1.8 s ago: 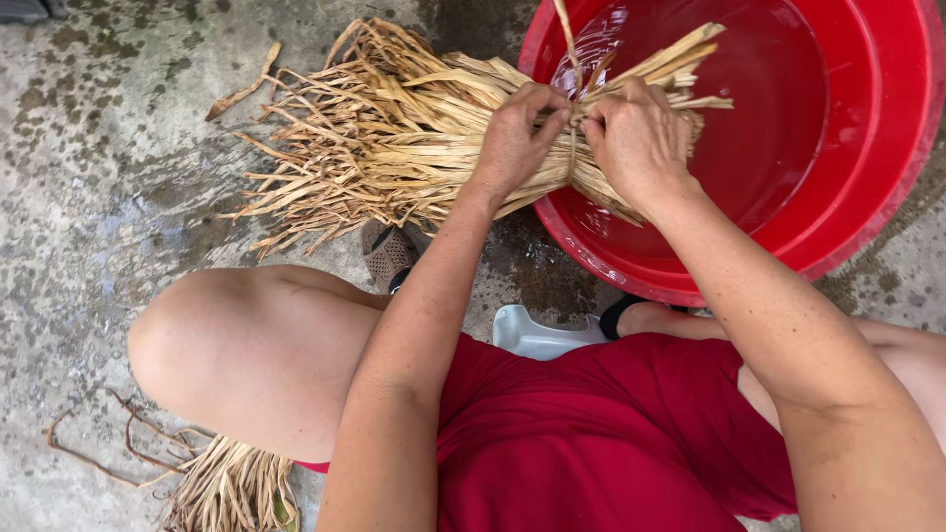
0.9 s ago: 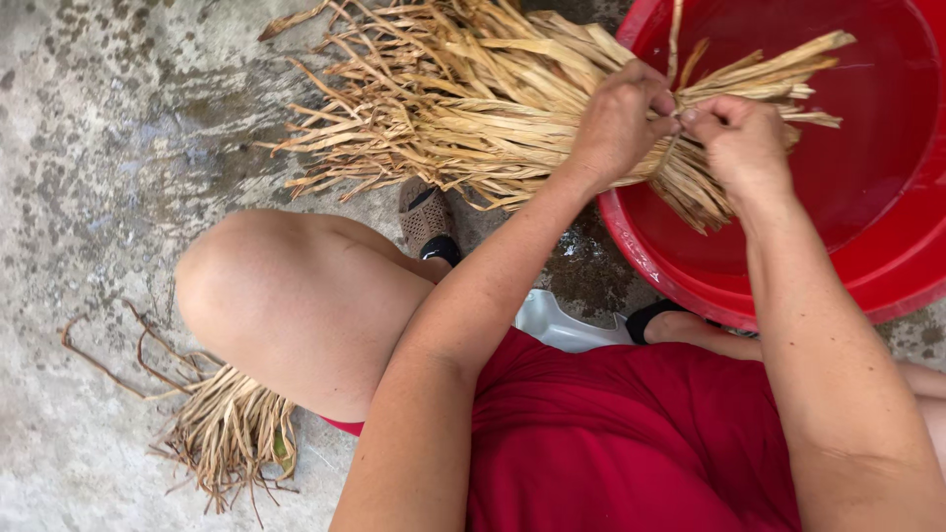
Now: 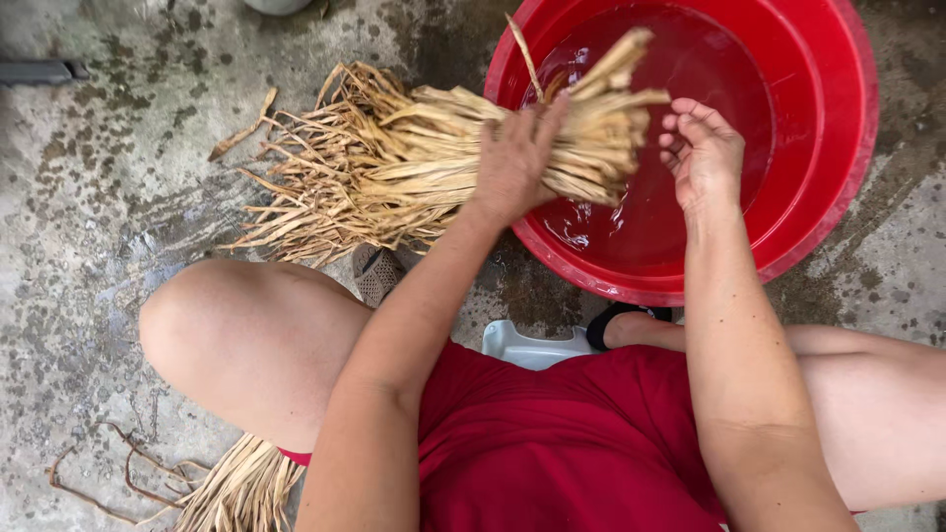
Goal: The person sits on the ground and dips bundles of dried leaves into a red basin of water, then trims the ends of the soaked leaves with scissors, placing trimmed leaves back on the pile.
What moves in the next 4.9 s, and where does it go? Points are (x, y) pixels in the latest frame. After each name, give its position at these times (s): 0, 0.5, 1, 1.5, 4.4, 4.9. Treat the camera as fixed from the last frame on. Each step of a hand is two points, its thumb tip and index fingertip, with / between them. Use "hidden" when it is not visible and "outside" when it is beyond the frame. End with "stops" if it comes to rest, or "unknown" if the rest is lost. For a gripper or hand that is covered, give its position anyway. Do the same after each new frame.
large bundle of golden dried leaves: (443, 155) (514, 118) (497, 125) (500, 122) hidden outside
left hand: (559, 196)/(563, 83) (508, 207)/outside (506, 234)/outside (503, 225)/outside unknown
right hand: (682, 114)/(677, 104) (591, 173)/(567, 80) (550, 186)/(529, 66) (556, 160)/(505, 87) (652, 9)/outside outside

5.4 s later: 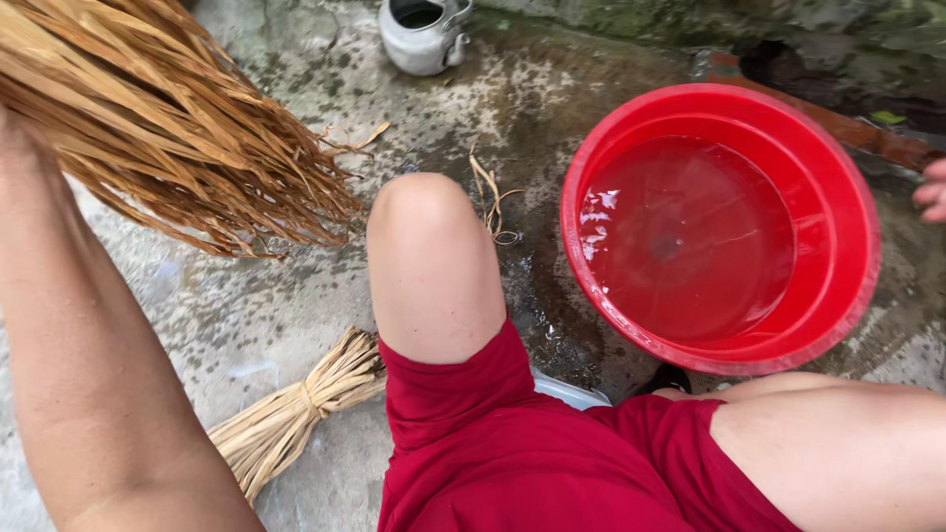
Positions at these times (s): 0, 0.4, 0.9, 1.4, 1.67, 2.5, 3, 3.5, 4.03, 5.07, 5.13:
large bundle of golden dried leaves: (126, 111) (206, 88) (208, 65) (269, 75) (302, 37) (392, 40) (373, 36) (431, 24) (483, 9) hidden hidden
red plastic basin: (718, 226) (718, 226) (718, 226) (718, 226) (718, 226) (724, 230) (747, 226) (709, 221) stops
left hand: (122, 28)/(97, 32) outside outside outside outside outside outside outside (482, 34)/outside (337, 240)/(294, 209) (335, 240)/(292, 209)
right hand: (908, 208)/(908, 193) (804, 341)/(784, 321) (761, 353)/(725, 319) (808, 384)/(779, 354) (825, 345)/(871, 344) (829, 301)/(839, 336) (863, 273)/(887, 297) (743, 155)/(804, 95) (499, 106)/(494, 61) unknown

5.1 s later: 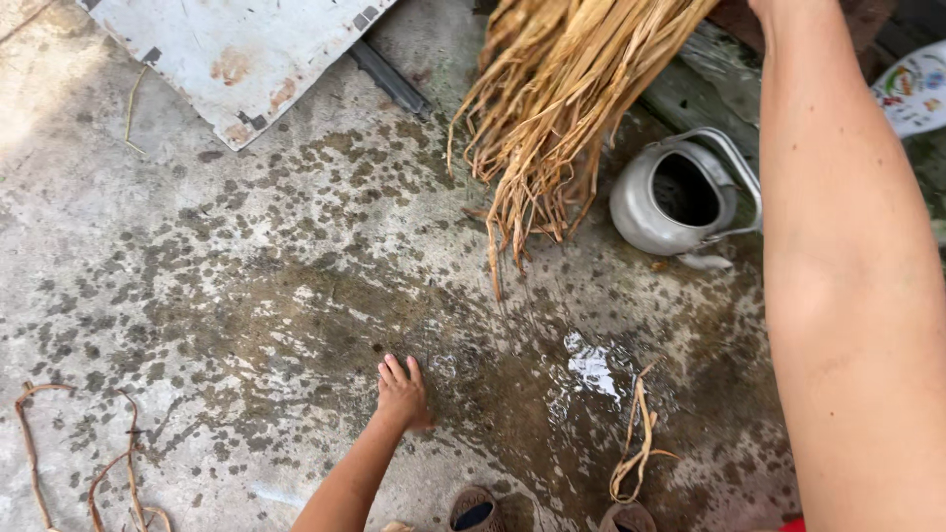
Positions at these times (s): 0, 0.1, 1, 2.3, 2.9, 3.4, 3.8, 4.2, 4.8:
red plastic basin: (791, 526) (791, 526) (791, 526) (791, 526) (791, 526) (791, 526) (791, 526) (791, 526) outside
left hand: (441, 425)/(409, 347) (438, 421)/(408, 345) (417, 400)/(400, 349) outside/(616, 476) outside/(547, 488) outside/(554, 478) outside/(625, 480) outside outside

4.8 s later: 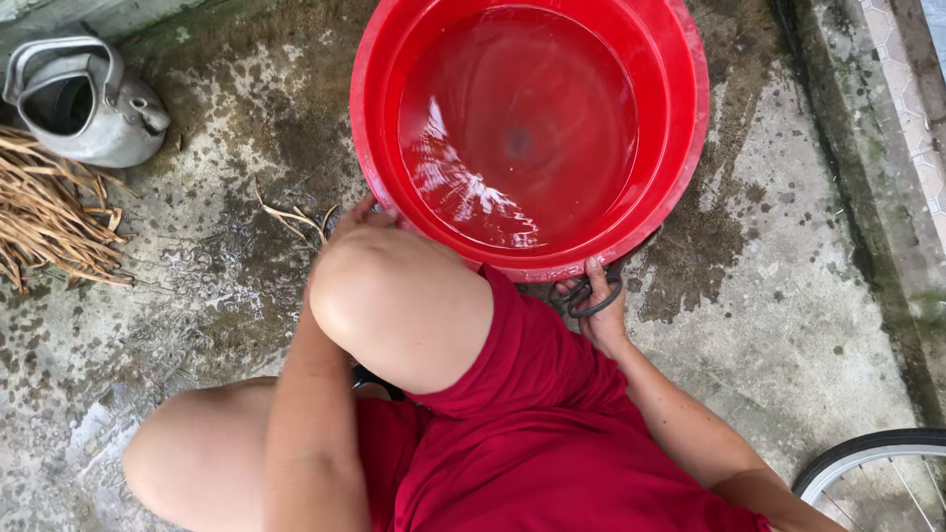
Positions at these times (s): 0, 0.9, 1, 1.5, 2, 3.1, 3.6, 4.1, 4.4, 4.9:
red plastic basin: (529, 118) (553, 101) (561, 91) (583, 63) (588, 58) (475, 221) stops
black metal scissors: (599, 287) (670, 225) (697, 194) (739, 132) (737, 166) (169, 249) (150, 240) (239, 125) (240, 158) (206, 207)
left hand: (389, 211)/(375, 184) (420, 242)/(420, 227) (428, 232)/(428, 219) (432, 219)/(430, 208) (302, 219)/(287, 197) outside outside (280, 490)/(229, 488) (305, 487)/(252, 480) outside
right hand: (595, 253)/(579, 256) (658, 197)/(658, 194) (678, 173)/(686, 168) (714, 90)/(732, 90) (731, 134)/(759, 132) (192, 259)/(172, 238) (200, 256)/(157, 237) (269, 161)/(236, 132) (277, 165)/(242, 139) (250, 211)/(207, 189)

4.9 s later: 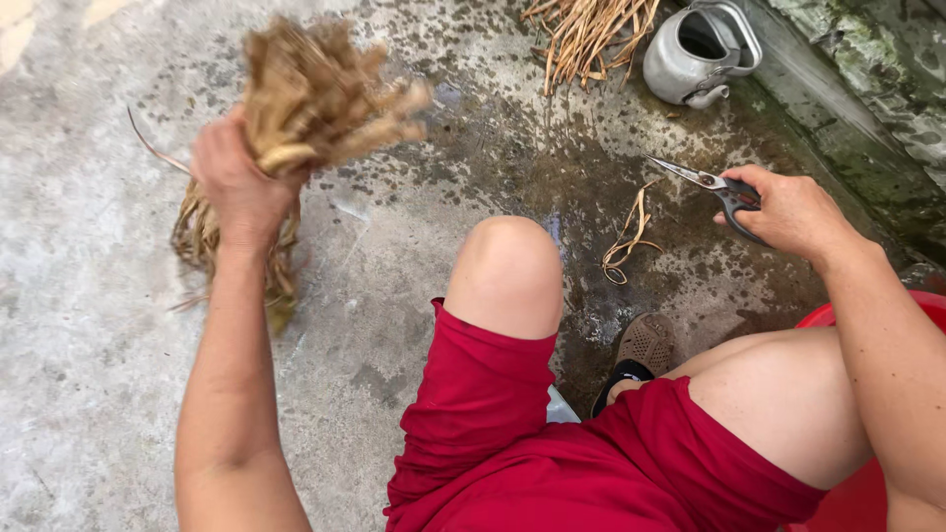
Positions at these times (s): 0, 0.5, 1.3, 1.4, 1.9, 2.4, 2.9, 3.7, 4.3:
black metal scissors: (721, 186) (705, 111) (387, 63) (357, 71) (323, 58) (279, 111) (319, 61) (302, 85) (298, 71)
slim bundle of pale dried leaves: (281, 163) (327, 91) (361, 168) (337, 174) (273, 180) (281, 205) (273, 216) (251, 238) (247, 247)
left hand: (321, 160)/(252, 116) (110, 22)/outside (334, 139)/(225, 53) (330, 156)/(218, 74) (260, 156)/(234, 124) (299, 183)/(265, 168) (294, 198)/(245, 171) (266, 191)/(222, 175) (277, 197)/(229, 182)
right hand: (720, 219)/(726, 181) (687, 156)/(708, 101) (360, 106)/(360, 58) (336, 110)/(330, 64) (308, 87)/(308, 62) (286, 123)/(277, 89) (291, 104)/(298, 67) (270, 128)/(268, 86) (271, 121)/(271, 85)

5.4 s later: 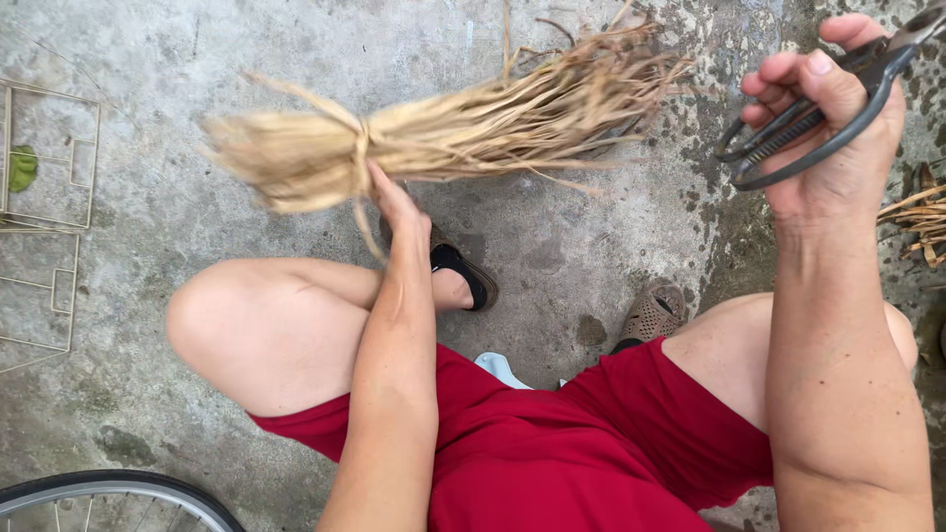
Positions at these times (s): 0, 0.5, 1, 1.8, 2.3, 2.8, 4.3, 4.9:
black metal scissors: (857, 81) (832, 185) (841, 164) (832, 149) (810, 146) (796, 142) (736, 122) (607, 143)
slim bundle of pale dried leaves: (443, 133) (447, 145) (436, 97) stops
small handful of dried leaf strands: hidden hidden hidden hidden (419, 99) (390, 74) (413, 38) (575, 81)
left hand: (365, 150)/(373, 157) (424, 177)/(425, 199) (493, 169)/(492, 179) (437, 97)/(440, 64) (446, 89)/(439, 97) (457, 48)/(433, 36) outside outside
right hand: (815, 70)/(831, 52) (859, 132)/(823, 109) (797, 152)/(796, 145) (785, 150)/(780, 136) (762, 147)/(760, 130) (753, 144)/(750, 134) (698, 122)/(690, 105) (555, 193)/(562, 133)

